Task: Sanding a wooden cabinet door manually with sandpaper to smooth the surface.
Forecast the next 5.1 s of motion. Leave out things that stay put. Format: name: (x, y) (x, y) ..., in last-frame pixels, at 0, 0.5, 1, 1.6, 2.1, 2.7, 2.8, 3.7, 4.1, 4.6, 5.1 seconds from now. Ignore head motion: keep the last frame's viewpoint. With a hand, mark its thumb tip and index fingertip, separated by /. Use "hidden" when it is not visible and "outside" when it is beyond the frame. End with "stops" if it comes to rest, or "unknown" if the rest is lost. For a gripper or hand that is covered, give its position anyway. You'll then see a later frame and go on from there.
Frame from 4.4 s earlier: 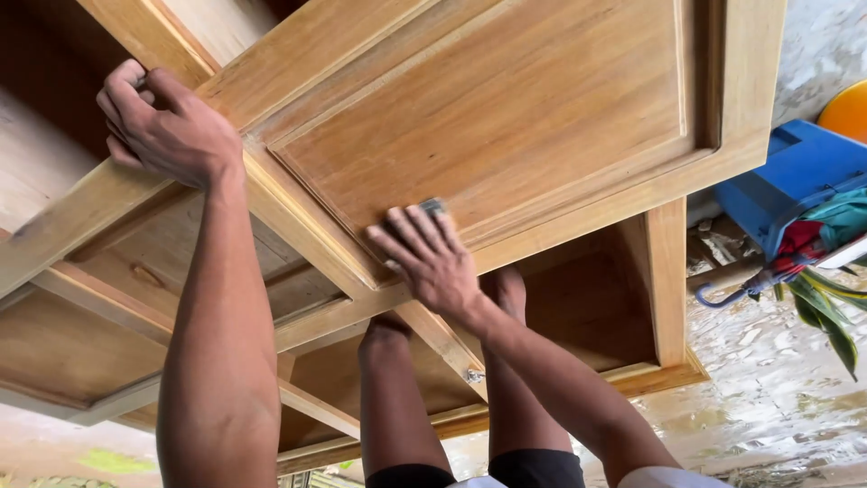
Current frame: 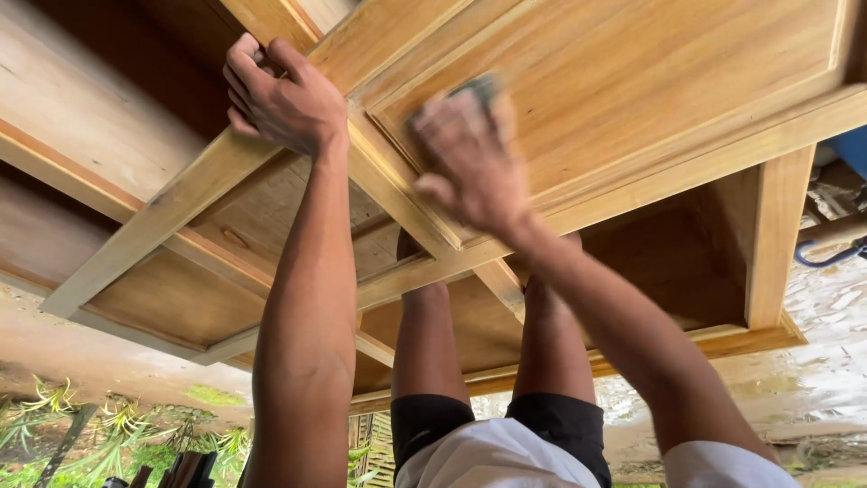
dark gray folded sandpaper: (461, 103) (583, 13) outside outside outside outside (562, 66) outside outside outside (606, 8)
left hand: (274, 59)/(265, 50) (346, 95)/(344, 86) (536, 190)/(546, 141) (248, 86)/(210, 88) (258, 81)/(237, 74) (259, 78)/(269, 72) (257, 77)/(268, 71) (263, 81)/(280, 76) stops
right hand: (426, 178)/(437, 106) (559, 35)/outside unknown

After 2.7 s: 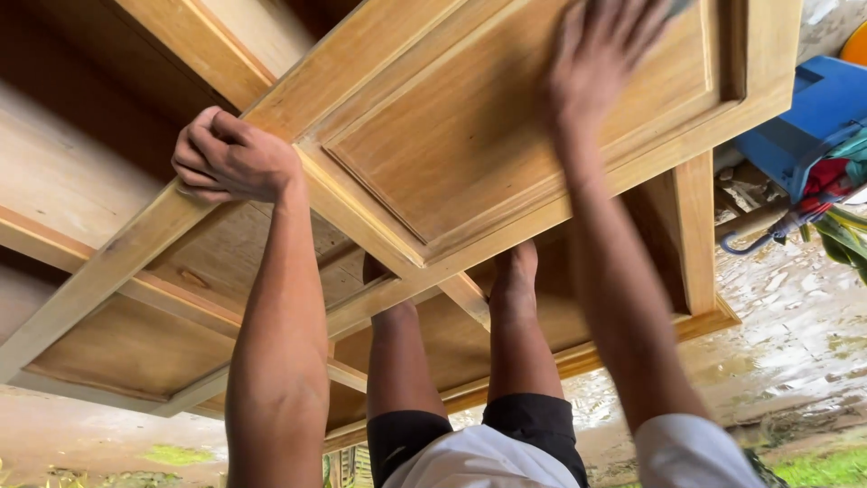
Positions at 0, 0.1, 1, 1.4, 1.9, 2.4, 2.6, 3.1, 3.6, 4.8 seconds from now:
dark gray folded sandpaper: (637, 11) (490, 99) (619, 17) (541, 27) (547, 21) (521, 50) (586, 24) (668, 23) (661, 31) (453, 190)
right hand: (556, 28)/outside (447, 136)/(459, 84) (540, 56)/outside (489, 99)/(491, 28) (501, 105)/(501, 36) (481, 128)/(482, 69) (509, 103)/(538, 30) (575, 82)/(610, 14) (579, 80)/(607, 17) (438, 235)/(435, 195)

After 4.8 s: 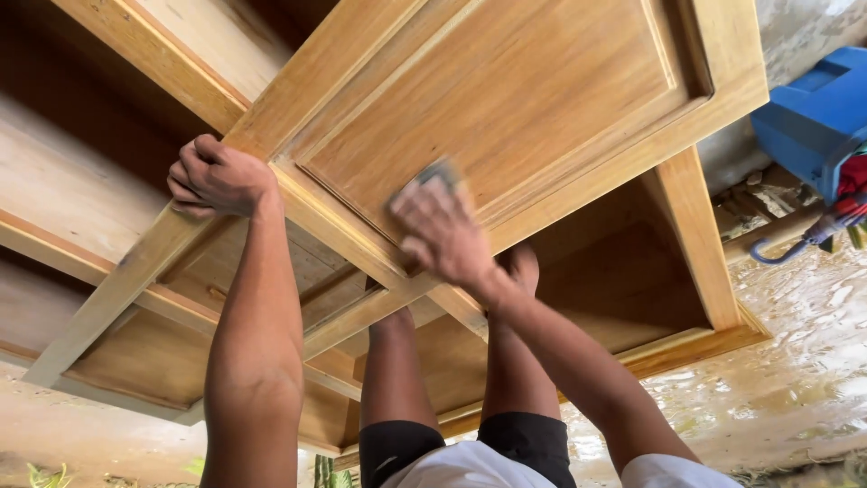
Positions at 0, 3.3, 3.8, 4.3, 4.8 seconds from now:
dark gray folded sandpaper: (424, 194) (422, 206) (431, 204) (460, 184) (524, 132)
right hand: (412, 239)/(406, 198) (403, 257)/(383, 220) (409, 257)/(395, 214) (427, 236)/(427, 192) (474, 182)/(491, 130)

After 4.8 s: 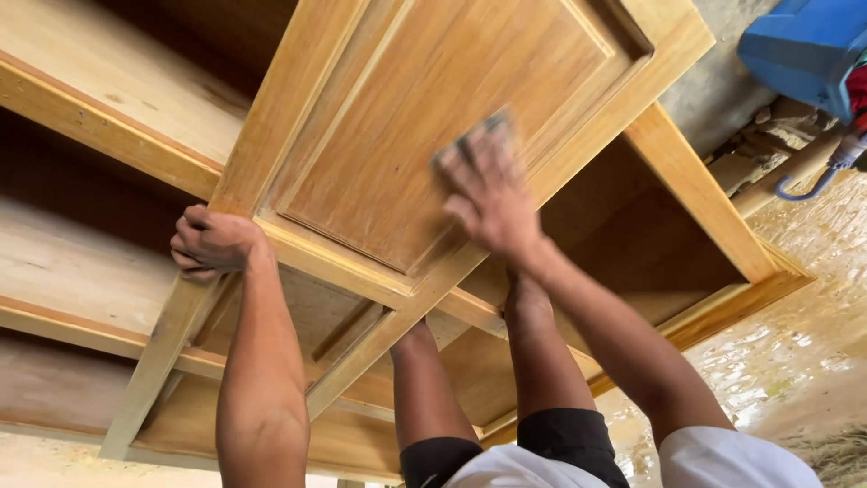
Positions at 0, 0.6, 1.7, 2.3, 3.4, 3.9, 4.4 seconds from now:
dark gray folded sandpaper: (474, 146) (388, 243) (447, 122) (367, 191) (424, 26) (466, 9) hidden
left hand: (195, 217)/(202, 211) (192, 217)/(199, 215) (174, 222)/(185, 215) (182, 224)/(191, 223) (180, 222)/(197, 216) stops
right hand: (440, 204)/(442, 153) (378, 292)/(364, 258) (405, 183)/(412, 110) (353, 251)/(323, 209) (381, 103)/(369, 41) (413, 63)/(415, 11) unknown

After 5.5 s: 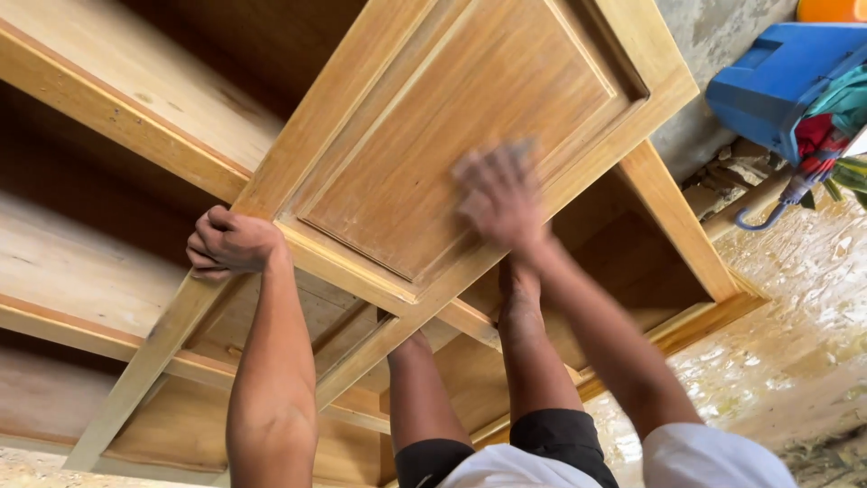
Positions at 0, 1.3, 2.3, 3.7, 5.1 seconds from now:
dark gray folded sandpaper: (499, 165) (498, 177) (515, 44) (464, 8) (405, 73)
left hand: (215, 215)/(223, 212) (213, 213)/(225, 209) (209, 218)/(219, 210) (197, 218)/(206, 209) (199, 218)/(205, 212)
right hand: (460, 201)/(463, 158) (457, 210)/(467, 171) (472, 93)/(482, 50) (469, 14)/(455, 0) (393, 83)/(374, 92)

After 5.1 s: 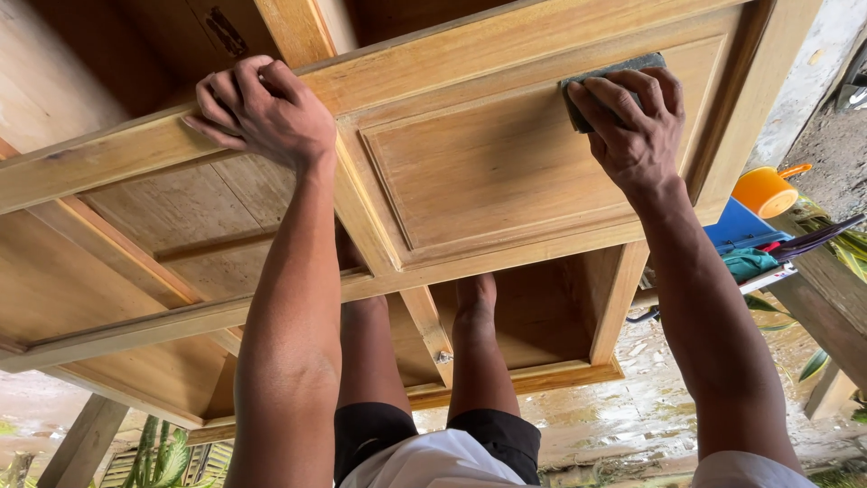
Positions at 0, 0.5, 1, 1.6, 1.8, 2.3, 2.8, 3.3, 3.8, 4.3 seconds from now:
dark gray folded sandpaper: (612, 89) (584, 97) (531, 103) (506, 110) (471, 114) (417, 137) (546, 100) (607, 86) (601, 79) (639, 70)
left hand: (265, 70)/(277, 67) (267, 67)/(265, 60) (267, 64)/(255, 54) (263, 60)/(256, 59) (264, 63)/(247, 53) (267, 64)/(256, 56) (264, 61)/(266, 59) (262, 63)/(273, 60) stops
right hand: (587, 87)/(572, 84) (557, 97)/(541, 90) (524, 100)/(497, 102) (478, 109)/(457, 112) (441, 111)/(427, 117) (411, 131)/(390, 138) (538, 94)/(509, 94) (594, 80)/(568, 91) (590, 72)/(573, 69) (625, 65)/(595, 76)

